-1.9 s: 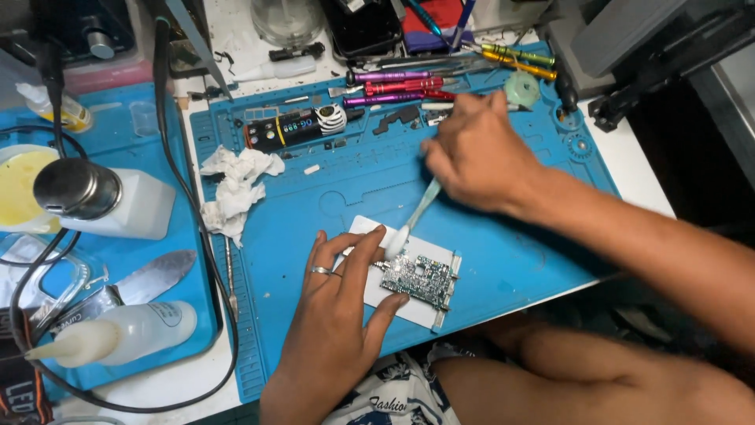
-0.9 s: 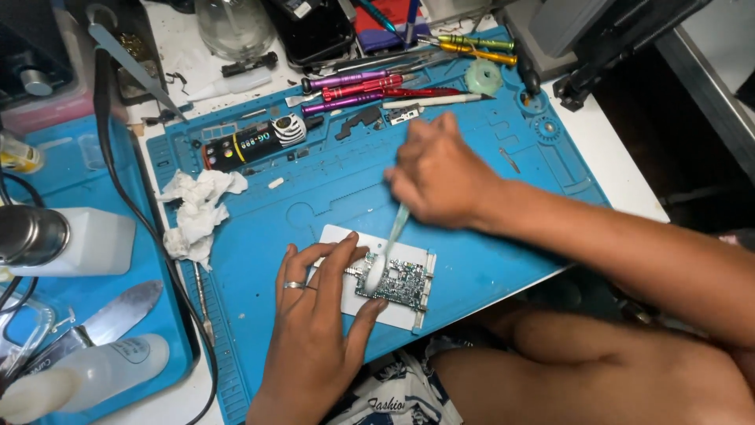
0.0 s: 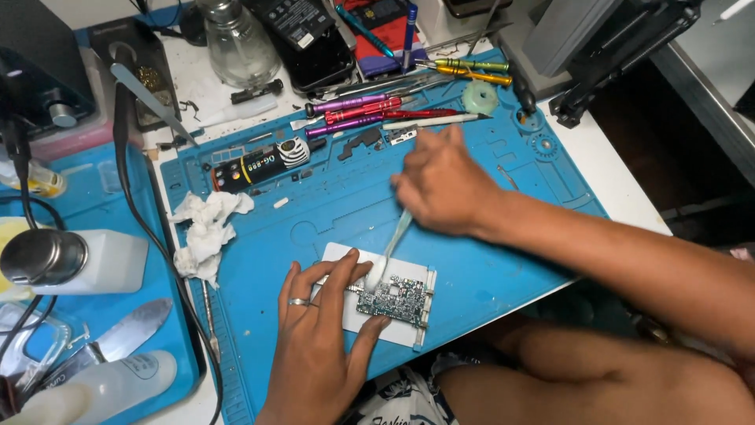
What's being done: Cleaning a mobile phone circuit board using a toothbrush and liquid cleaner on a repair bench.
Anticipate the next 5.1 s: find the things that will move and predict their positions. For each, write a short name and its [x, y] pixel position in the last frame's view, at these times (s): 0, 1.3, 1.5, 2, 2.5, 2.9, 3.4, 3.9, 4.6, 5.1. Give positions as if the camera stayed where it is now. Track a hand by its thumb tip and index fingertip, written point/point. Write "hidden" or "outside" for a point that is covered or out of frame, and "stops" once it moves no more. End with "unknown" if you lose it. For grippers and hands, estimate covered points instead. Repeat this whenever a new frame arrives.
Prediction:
pale green and white toothbrush: [394, 240] [396, 267] [403, 241] [406, 248] [397, 274] [390, 267] [390, 255] [412, 239] [418, 264] [430, 238]
left hand: [386, 318]/[359, 253] [390, 322]/[362, 259] [391, 321]/[363, 258] [392, 319]/[364, 259] [389, 319]/[364, 258] [391, 320]/[363, 261] [392, 320]/[364, 260] [393, 320]/[375, 262] [389, 321]/[392, 268] [384, 319]/[396, 268]
right hand: [394, 185]/[422, 205] [391, 206]/[409, 222] [406, 175]/[435, 203] [408, 185]/[432, 211] [392, 213]/[413, 224] [389, 202]/[411, 223] [396, 191]/[423, 214] [422, 178]/[436, 206] [420, 200]/[442, 218] [428, 177]/[461, 192]

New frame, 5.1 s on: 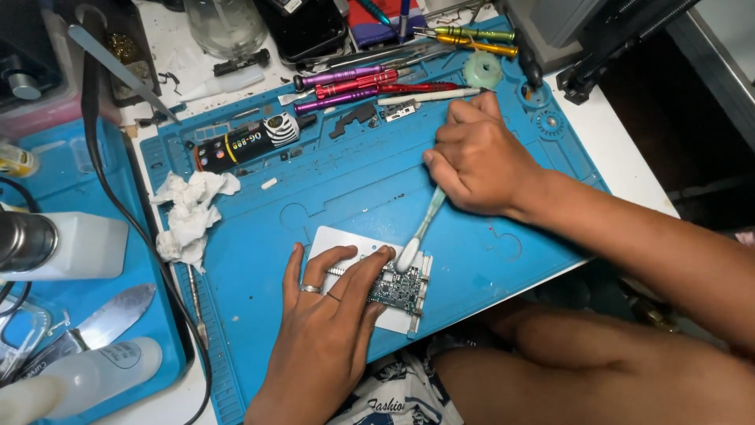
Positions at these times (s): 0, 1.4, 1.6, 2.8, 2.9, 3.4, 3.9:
pale green and white toothbrush: [427, 220] [426, 260] [421, 269] [428, 262] [433, 245] [426, 271] [435, 231]
right hand: [425, 155]/[460, 171] [422, 192]/[444, 208] [420, 189]/[445, 208] [418, 196]/[442, 202] [431, 179]/[453, 198] [417, 201]/[441, 210] [431, 166]/[455, 182]

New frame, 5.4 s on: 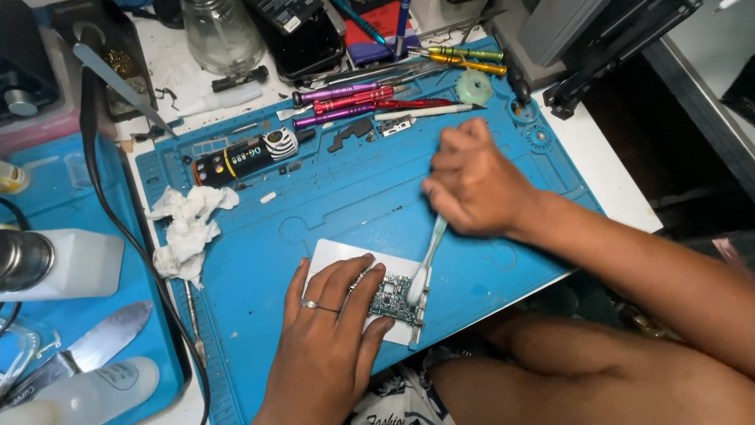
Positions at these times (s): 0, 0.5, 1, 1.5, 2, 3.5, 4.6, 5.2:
pale green and white toothbrush: [433, 246] [423, 268] [413, 231] [397, 274] [393, 257] [378, 259] [406, 239] [412, 264]
left hand: [389, 318]/[384, 273] [388, 320]/[379, 268] [401, 329]/[380, 264] [399, 326]/[371, 257] [401, 325]/[369, 254] [396, 319]/[350, 246] [396, 321]/[360, 252] [399, 322]/[365, 255]
right hand: [430, 186]/[455, 203] [421, 203]/[444, 219] [414, 169]/[439, 189] [391, 211]/[415, 224] [392, 190]/[420, 205] [375, 190]/[405, 208] [411, 174]/[437, 200] [412, 199]/[430, 213]

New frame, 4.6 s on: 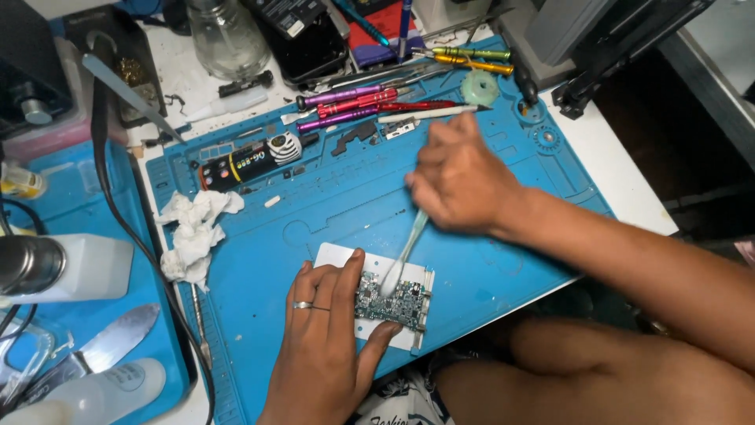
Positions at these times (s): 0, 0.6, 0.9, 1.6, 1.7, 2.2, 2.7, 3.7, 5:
pale green and white toothbrush: [409, 242] [416, 267] [420, 278] [421, 249] [417, 265] [418, 264] [434, 259] [428, 272] [430, 239]
right hand: [414, 176]/[441, 202] [415, 201]/[434, 216] [412, 215]/[436, 220] [427, 183]/[459, 201] [426, 197]/[456, 218] [420, 201]/[445, 210] [433, 195]/[454, 201] [422, 204]/[442, 214] [428, 175]/[456, 192]

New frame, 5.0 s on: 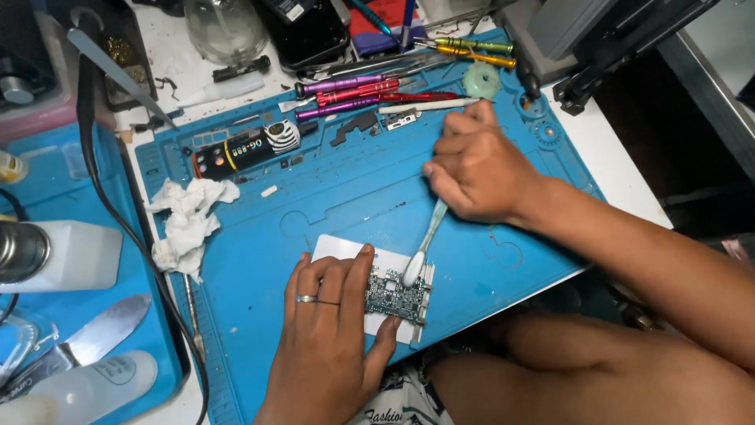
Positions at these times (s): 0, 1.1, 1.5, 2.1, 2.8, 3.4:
pale green and white toothbrush: [429, 233] [408, 278] [408, 266] [385, 282] [379, 257] [374, 271]
left hand: [397, 319]/[373, 250] [403, 322]/[369, 248] [408, 323]/[369, 250] [405, 326]/[347, 243] stops
right hand: [429, 168]/[456, 186] [402, 211]/[425, 220] [406, 202]/[431, 221] [375, 215]/[408, 217] [376, 193]/[408, 203] [365, 206]/[395, 218]

